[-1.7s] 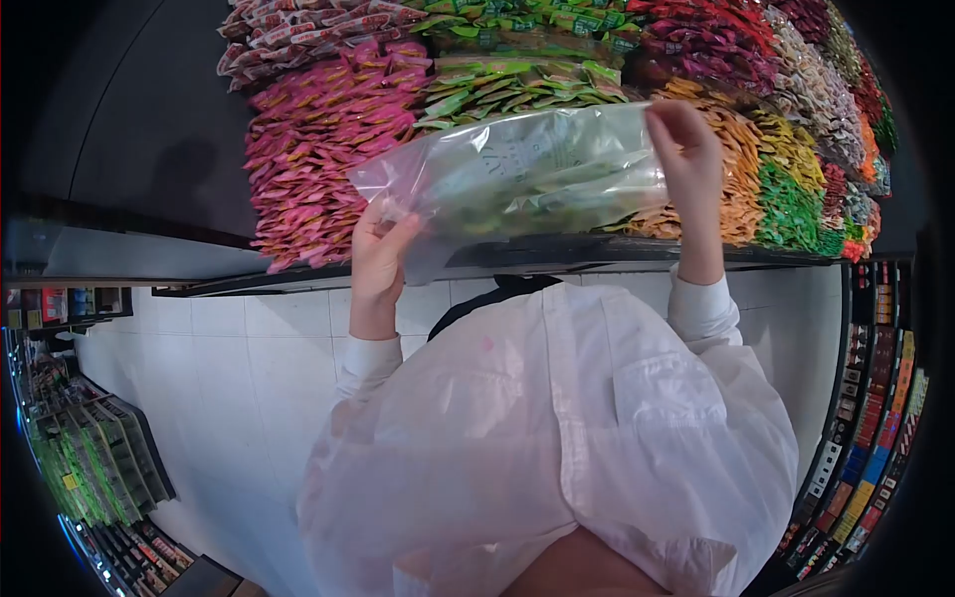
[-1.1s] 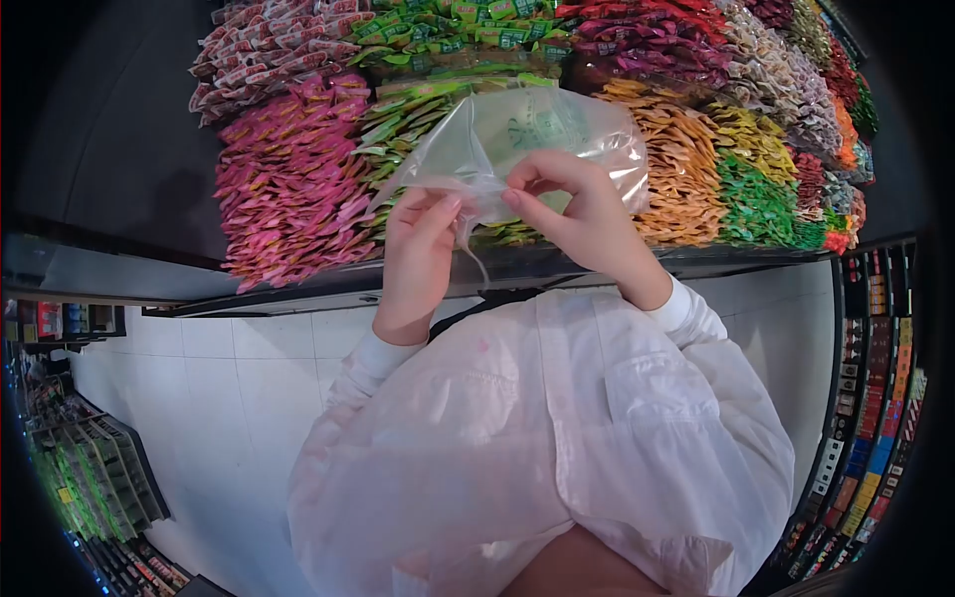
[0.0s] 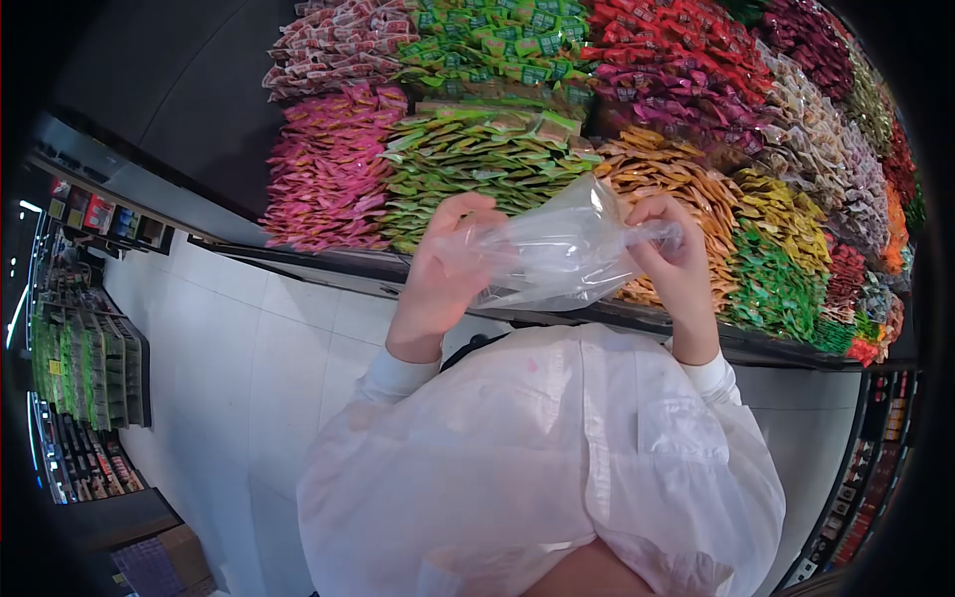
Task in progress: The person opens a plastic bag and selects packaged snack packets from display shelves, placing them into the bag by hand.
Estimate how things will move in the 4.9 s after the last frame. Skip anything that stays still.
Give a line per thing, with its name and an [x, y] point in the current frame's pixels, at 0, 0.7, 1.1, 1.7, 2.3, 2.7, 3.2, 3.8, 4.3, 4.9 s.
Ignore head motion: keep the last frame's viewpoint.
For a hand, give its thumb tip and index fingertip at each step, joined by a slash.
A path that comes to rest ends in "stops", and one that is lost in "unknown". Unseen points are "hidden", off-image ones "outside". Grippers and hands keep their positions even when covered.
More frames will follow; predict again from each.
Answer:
clear plastic bag: [555, 251] [583, 246] [551, 278] [560, 287] [548, 204] [560, 277] [573, 236] [563, 247] [567, 231] [534, 239]
left hand: [482, 266]/[484, 200] [405, 211]/[381, 187] [505, 251]/[520, 215] [505, 259]/[494, 248] [469, 234]/[463, 235] [480, 244]/[463, 253] [493, 268]/[487, 265] [485, 264]/[484, 253] [478, 235]/[463, 232] [447, 223]/[432, 240]
right hand: [627, 238]/[634, 213] [701, 212]/[675, 186] [579, 314]/[569, 257] [592, 303]/[575, 226] [602, 260]/[604, 217] [638, 311]/[613, 243] [616, 226]/[630, 187] [626, 223]/[633, 206] [627, 228]/[637, 200] [598, 244]/[610, 225]

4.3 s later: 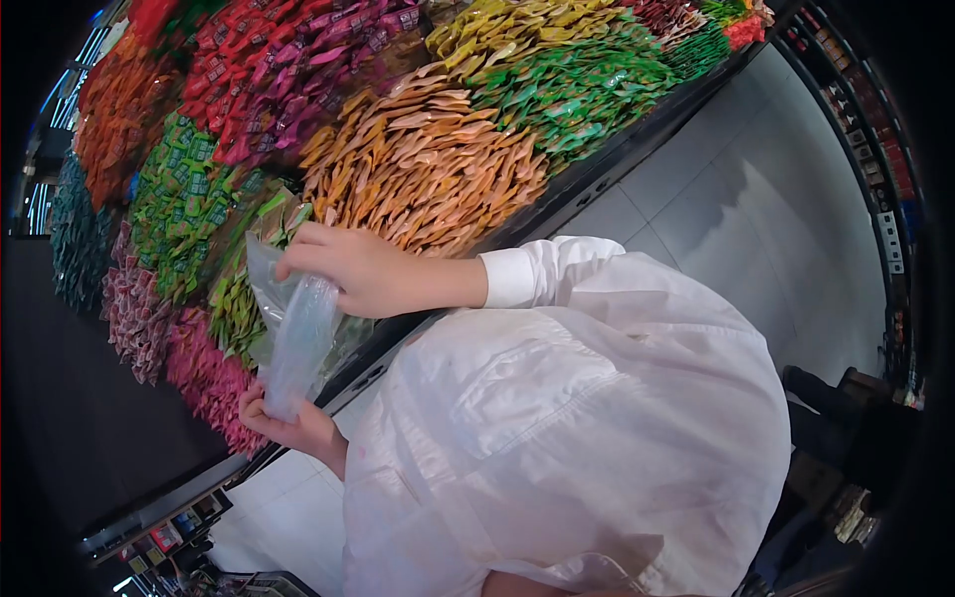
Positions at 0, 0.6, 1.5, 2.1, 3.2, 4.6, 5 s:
clear plastic bag: [301, 328] [298, 352] [293, 350] [288, 364] [329, 333] [317, 357] [321, 332]
left hand: [278, 382]/[266, 395] [261, 392]/[268, 408] [265, 408]/[259, 427] [269, 399]/[269, 426] [313, 373]/[311, 406] [298, 419]/[315, 442] [338, 406]/[318, 415]
right hand: [320, 283]/[290, 271] [324, 313]/[305, 302] [344, 294]/[308, 279] [341, 308]/[307, 302] [361, 250]/[333, 222] [331, 266]/[319, 249] [326, 237]/[303, 230]

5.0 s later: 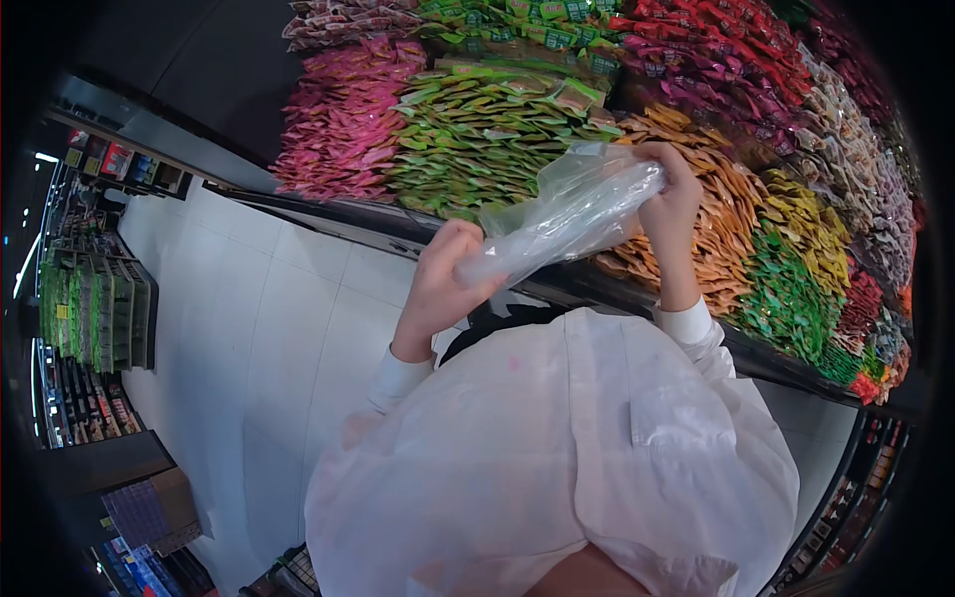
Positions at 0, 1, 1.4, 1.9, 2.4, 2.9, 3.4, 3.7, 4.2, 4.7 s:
clear plastic bag: [564, 216] [473, 157] [479, 167] [464, 166] [488, 194] [477, 205] [487, 196] [493, 208] [462, 181] [453, 171]
green-edged tofu snack packet: hidden hidden hidden hidden hidden [494, 75] [512, 60] [425, 134] [454, 179] [447, 151]
left hand: [491, 270]/[471, 256] [424, 203]/[425, 125] [411, 194]/[426, 133] [396, 178]/[417, 127] [409, 187]/[435, 144] [400, 202]/[428, 169] [411, 196]/[437, 155] [424, 193]/[439, 143] [416, 195]/[426, 140] [408, 199]/[419, 151]
right hand: [641, 178]/[640, 154] [439, 187]/[428, 162] [443, 170]/[452, 152] [474, 192]/[467, 169] [503, 81]/[500, 70] [497, 90]/[505, 79] [527, 47]/[534, 46] [462, 98]/[449, 99] [458, 173]/[456, 158] [456, 81]/[461, 61]

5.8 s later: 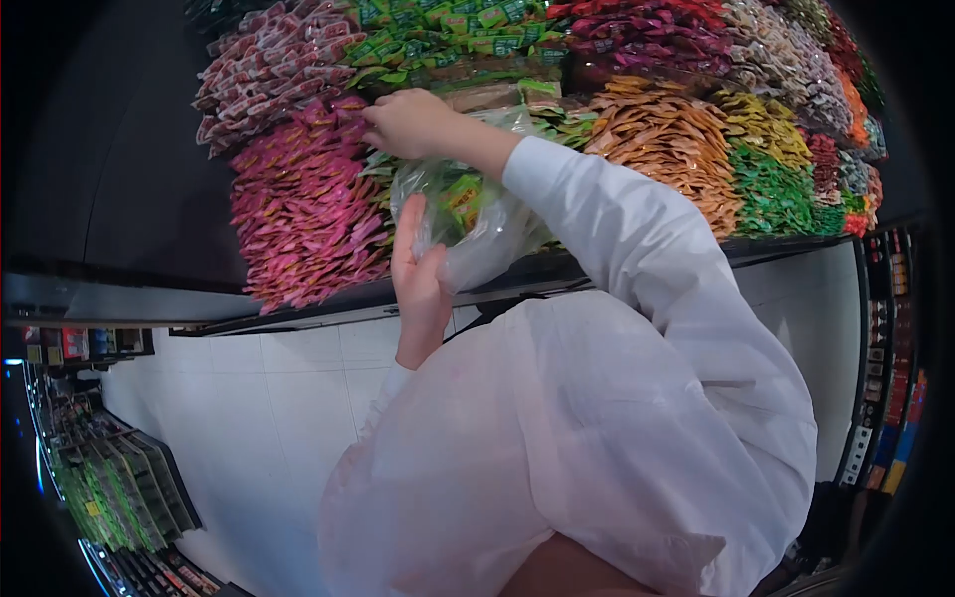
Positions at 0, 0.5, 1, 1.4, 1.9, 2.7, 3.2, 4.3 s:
clear plastic bag: [470, 212] [485, 203] [494, 200] [521, 188] [590, 158] [669, 155] [674, 166] [670, 172]
orange-edged tofu snack packet: hidden hidden hidden hidden hidden [682, 82] [739, 79] [655, 160]
left hand: [443, 249]/[419, 199] [437, 240]/[416, 194] [451, 235]/[421, 176] [492, 223]/[453, 157] [570, 214]/[503, 135] [636, 161]/[617, 105] [643, 172]/[617, 121] [647, 189]/[618, 135]
right hand: [366, 142]/[373, 122] [392, 123]/[387, 110] [469, 199]/[460, 183] [497, 205]/[493, 191] [615, 165]/[608, 153] [693, 85]/[688, 79] [755, 76]/[746, 63] [662, 75]/[656, 68]

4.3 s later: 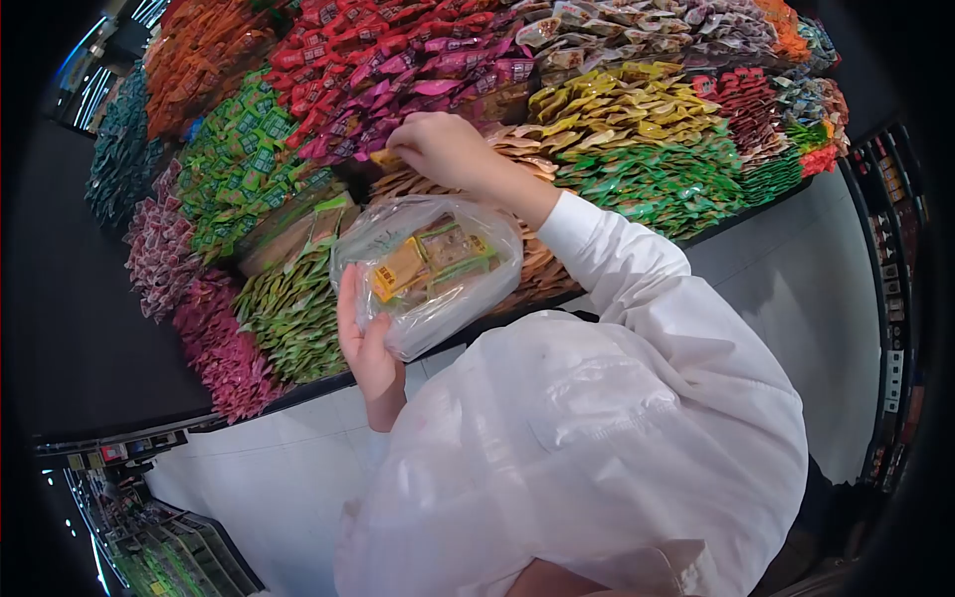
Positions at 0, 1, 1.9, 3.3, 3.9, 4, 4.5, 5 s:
clear plastic bag: [428, 272] [440, 276] [532, 279] [694, 165] stops
orange-edged tofu snack packet: [388, 158] [409, 260] [538, 278] hidden hidden hidden hidden hidden
yellow-edged tofu snack packet: hidden hidden hidden [671, 67] [682, 48] [733, 45] [729, 162] [685, 179]
yellow-edged tofu snack packet: hidden hidden hidden hidden hidden hidden [725, 70] [673, 68]
left hand: [384, 316]/[350, 268] [393, 303]/[350, 254] [465, 322]/[413, 248] [668, 212]/[633, 159] [665, 207]/[632, 151] [667, 203]/[634, 149] [675, 199]/[643, 144] [667, 202]/[635, 151]
right hand: [399, 153]/[394, 146] [490, 260]/[468, 219] [626, 281]/[585, 233] [675, 65]/[665, 58] [707, 53]/[695, 43] [771, 56]/[752, 41] [746, 162]/[735, 154] [679, 68]/[675, 59]

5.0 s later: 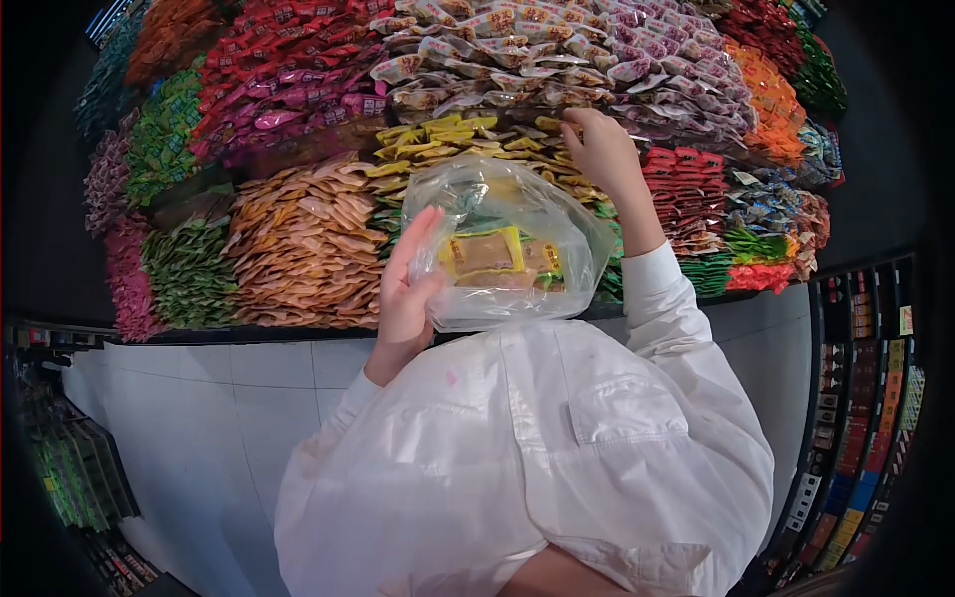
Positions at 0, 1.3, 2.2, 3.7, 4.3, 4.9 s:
clear plastic bag: [507, 246] [491, 250] [493, 248] [486, 252] [476, 249] [464, 252]
yellow-edged tofu snack packet: [557, 125] [479, 250] hidden hidden hidden hidden
yellow-edged tofu snack packet: hidden hidden [478, 128] [469, 141] [463, 259] [461, 258]
left hand: [440, 276]/[429, 212] [439, 274]/[431, 207] [438, 281]/[444, 218] [429, 277]/[425, 217] [423, 280]/[412, 215] [418, 285]/[410, 218]
right hand: [563, 127]/[569, 116] [555, 266]/[536, 205] [480, 132]/[487, 122] [482, 123]/[478, 111] [479, 168]/[471, 157] [439, 146]/[445, 123]

